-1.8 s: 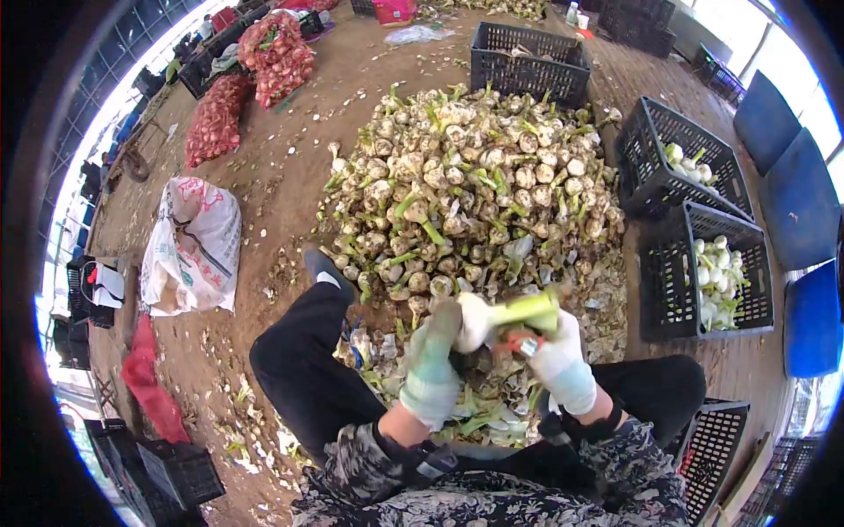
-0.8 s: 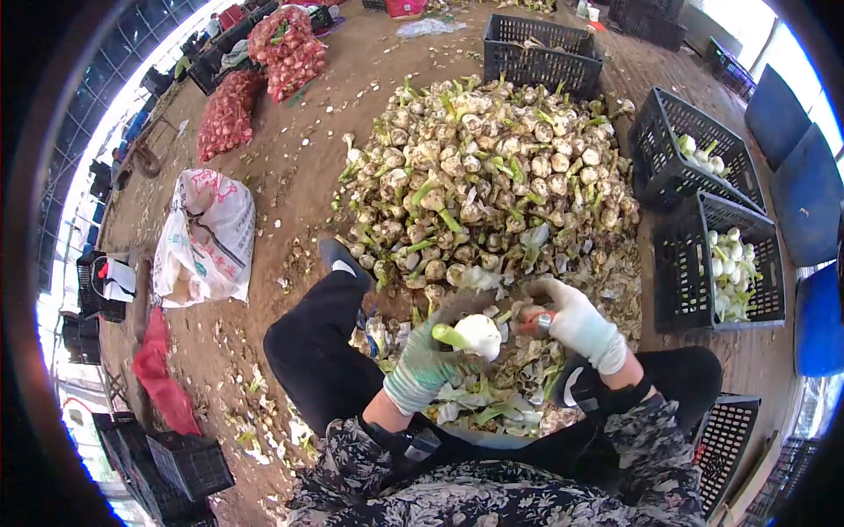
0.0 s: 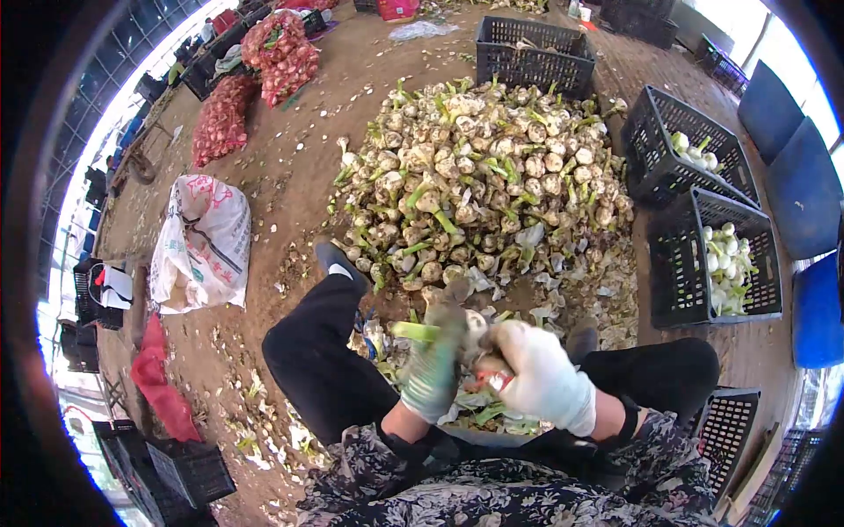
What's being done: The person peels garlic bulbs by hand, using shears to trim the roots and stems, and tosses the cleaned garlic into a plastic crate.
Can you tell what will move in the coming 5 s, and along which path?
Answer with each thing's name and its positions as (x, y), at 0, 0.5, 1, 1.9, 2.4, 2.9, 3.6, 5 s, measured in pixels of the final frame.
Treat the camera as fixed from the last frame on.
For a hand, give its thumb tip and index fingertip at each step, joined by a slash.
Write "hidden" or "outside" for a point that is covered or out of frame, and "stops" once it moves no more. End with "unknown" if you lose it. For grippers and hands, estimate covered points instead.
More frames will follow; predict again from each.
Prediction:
red-handled shears: (493, 377) (482, 338) (501, 309) (504, 310) (463, 310) (510, 289) (583, 221) (592, 239)
large garlic bulb with green stem: (464, 329) (464, 310) (469, 309) (438, 289) (448, 283) (439, 284) (582, 206) hidden
left hand: (463, 323)/(466, 294) (441, 283)/(447, 269) (448, 274)/(462, 258) (416, 255)/(432, 234) (430, 269)/(440, 237) (410, 263)/(436, 239) (473, 211)/(496, 214) (580, 246)/(569, 221)
right hand: (487, 358)/(494, 341) (475, 323)/(485, 293) (494, 304)/(491, 276) (499, 309)/(502, 297) (455, 301)/(473, 264) (505, 285)/(501, 263) (588, 206)/(570, 204) (590, 231)/(579, 236)

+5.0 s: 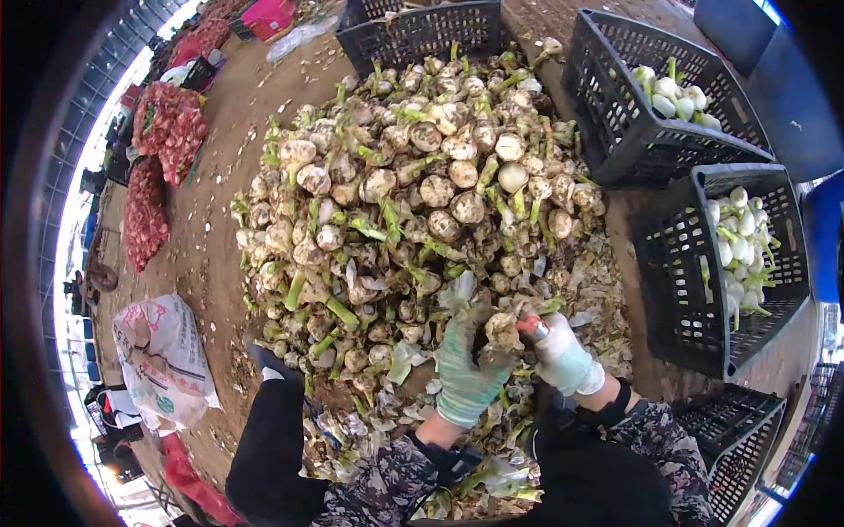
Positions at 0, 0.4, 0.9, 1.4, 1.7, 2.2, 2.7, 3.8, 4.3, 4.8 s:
red-handled shears: (530, 325) (541, 331) (541, 340) (564, 339) (584, 295) (547, 352) (540, 366) (522, 371) (525, 358) (527, 344)
garlic bulb with long green stem: (501, 332) (509, 326) (502, 323) (515, 331) (498, 358) (505, 354) (501, 355) (763, 259) hidden hidden
left hand: (510, 345)/(485, 308) (521, 343)/(486, 305) (507, 327)/(491, 305) (507, 341)/(507, 319) (511, 366)/(516, 330) (520, 375)/(512, 326) (517, 377)/(504, 329) (458, 345)/(454, 336) (494, 353)/(489, 348) (484, 342)/(499, 342)
right hand: (520, 323)/(512, 313) (535, 330)/(522, 308) (531, 338)/(529, 316) (552, 340)/(544, 324) (567, 319)/(557, 305) (535, 348)/(524, 336) (529, 364)/(530, 346) (524, 367)/(511, 341) (513, 376)/(495, 333) (518, 340)/(509, 336)

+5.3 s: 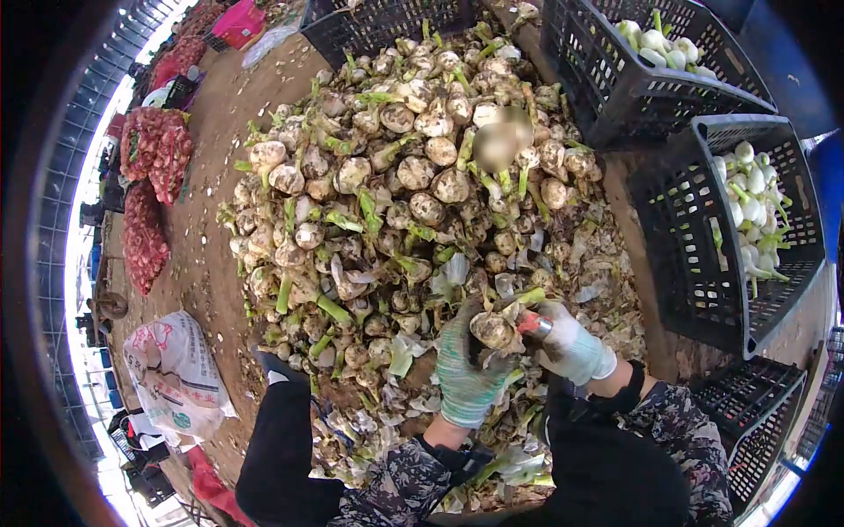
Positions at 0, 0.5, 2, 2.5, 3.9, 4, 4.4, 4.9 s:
red-handled shears: (531, 324) (527, 333) (533, 344) (531, 354) (517, 339) (532, 331) (518, 378) (531, 346)
garlic bulb with short green stem: (492, 329) (487, 319) (480, 340) (493, 342) (471, 345) (457, 348) (463, 352) (512, 324)
left hand: (519, 349)/(469, 304) (471, 317)/(489, 302) (497, 362)/(475, 305) (504, 372)/(492, 315) (452, 333)/(458, 299) (442, 330)/(451, 295) (446, 321)/(474, 293) (449, 311)/(476, 301)
right hand: (512, 346)/(511, 320) (520, 328)/(511, 308) (518, 350)/(518, 319) (517, 348)/(517, 333) (508, 333)/(506, 323) (518, 330)/(510, 309) (511, 387)/(494, 378) (530, 342)/(518, 296)

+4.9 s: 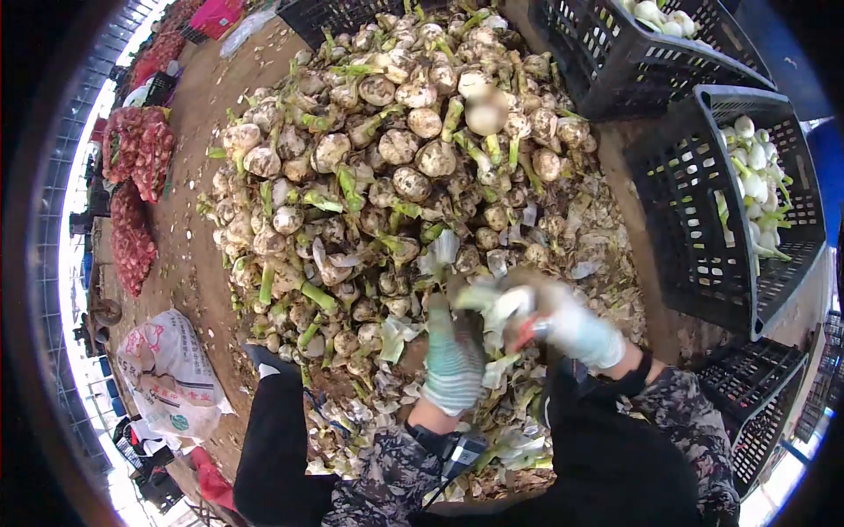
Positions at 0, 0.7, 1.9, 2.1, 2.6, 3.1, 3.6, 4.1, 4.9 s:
red-handled shears: (529, 329) (540, 330) (517, 312) (517, 317) (517, 336) (544, 302) (538, 320) (531, 324) (531, 331)
garlic bulb with thin green stem: hidden (511, 307) (484, 313) (482, 314) (479, 318) (481, 314) (474, 329) (492, 339) (491, 331)
left hand: (438, 293)/(468, 281) (475, 305)/(496, 294) (499, 329)/(465, 294) (502, 332)/(465, 295) (457, 307)/(470, 301) (457, 310)/(476, 302) (492, 348)/(471, 298) (496, 359)/(487, 305) (498, 360)/(486, 298)
right hand: (528, 326)/(513, 275) (521, 335)/(507, 286) (500, 307)/(495, 299) (502, 309)/(492, 299) (504, 325)/(495, 301) (529, 317)/(520, 303) (538, 308)/(524, 290) (511, 326)/(506, 313) (512, 323)/(503, 305)

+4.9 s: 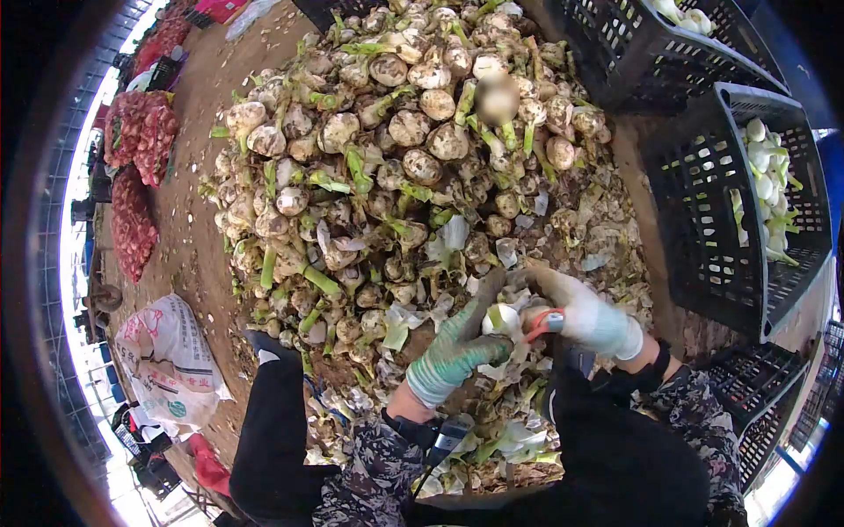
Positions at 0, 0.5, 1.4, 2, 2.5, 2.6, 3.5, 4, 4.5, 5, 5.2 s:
red-handled shears: (545, 323) (538, 317) (557, 240) (548, 284) (530, 288) (532, 290) (553, 296) (538, 315) (548, 315) (532, 319) (545, 312)
garlic bulb with thin green stem: (502, 321) (455, 323) hidden hidden hidden hidden hidden hidden hidden hidden hidden
garlic bulb with stubby stem: hidden hidden (558, 221) (475, 290) (495, 296) (495, 295) (503, 302) (498, 309) (503, 323) (503, 319) (504, 305)
left hand: (509, 352)/(497, 286) (433, 296)/(441, 254) (476, 298)/(483, 284) (466, 294)/(484, 275) (512, 314)/(474, 265) (509, 314)/(473, 266) (486, 308)/(491, 279) (510, 331)/(496, 283) (505, 343)/(503, 291) (506, 341)/(501, 294) (506, 329)/(493, 281)
right hand: (526, 314)/(515, 294) (539, 306)/(538, 298) (555, 243)/(562, 200) (533, 307)/(517, 279) (514, 297)/(509, 280) (519, 296)/(510, 281) (539, 303)/(531, 290) (540, 300)/(527, 284) (525, 318)/(515, 291) (526, 309)/(525, 293) (529, 304)/(519, 296)

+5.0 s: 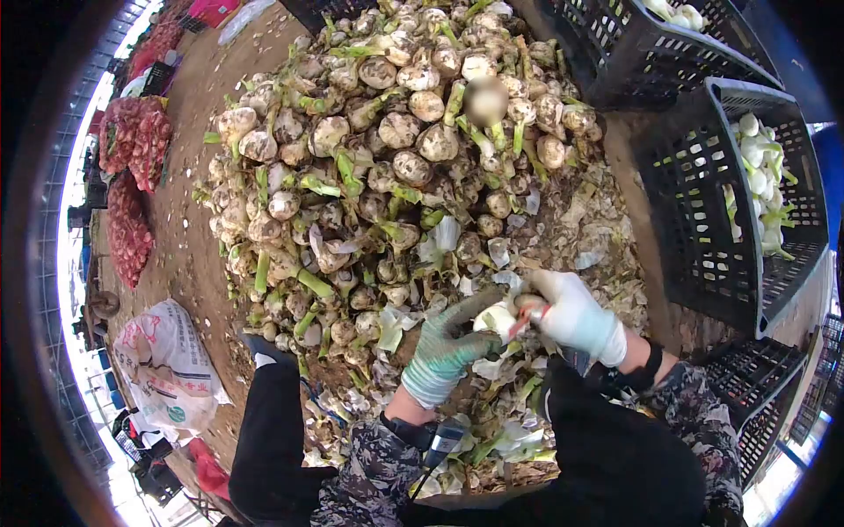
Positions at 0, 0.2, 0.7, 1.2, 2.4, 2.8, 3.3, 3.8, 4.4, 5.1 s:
red-handled shears: (524, 319) (536, 312) (518, 307) (499, 341) (578, 163) (544, 277) (539, 300) (524, 298) (528, 303) (538, 314)
garlic bulb with stubby stem: (494, 319) (495, 305) (477, 311) (475, 308) (796, 150) hidden hidden hidden hidden hidden
small garlic bulb with green stem: hidden hidden hidden hidden hidden (491, 256) (499, 311) stops
left hand: (497, 341)/(492, 294) (497, 329)/(484, 282) (462, 294)/(450, 257) (455, 278)/(473, 278) (448, 287)/(464, 268) (456, 289)/(472, 277) (508, 326)/(506, 299) (514, 323)/(474, 279) (513, 321)/(479, 279) (495, 325)/(494, 294)
right hand: (517, 309)/(516, 293) (519, 304)/(510, 296) (509, 305)/(500, 296) (487, 333)/(482, 308) (575, 165)/(562, 143) (542, 266)/(520, 247) (539, 295)/(517, 274) (509, 298)/(498, 278) (515, 300)/(506, 278) (526, 321)/(525, 302)

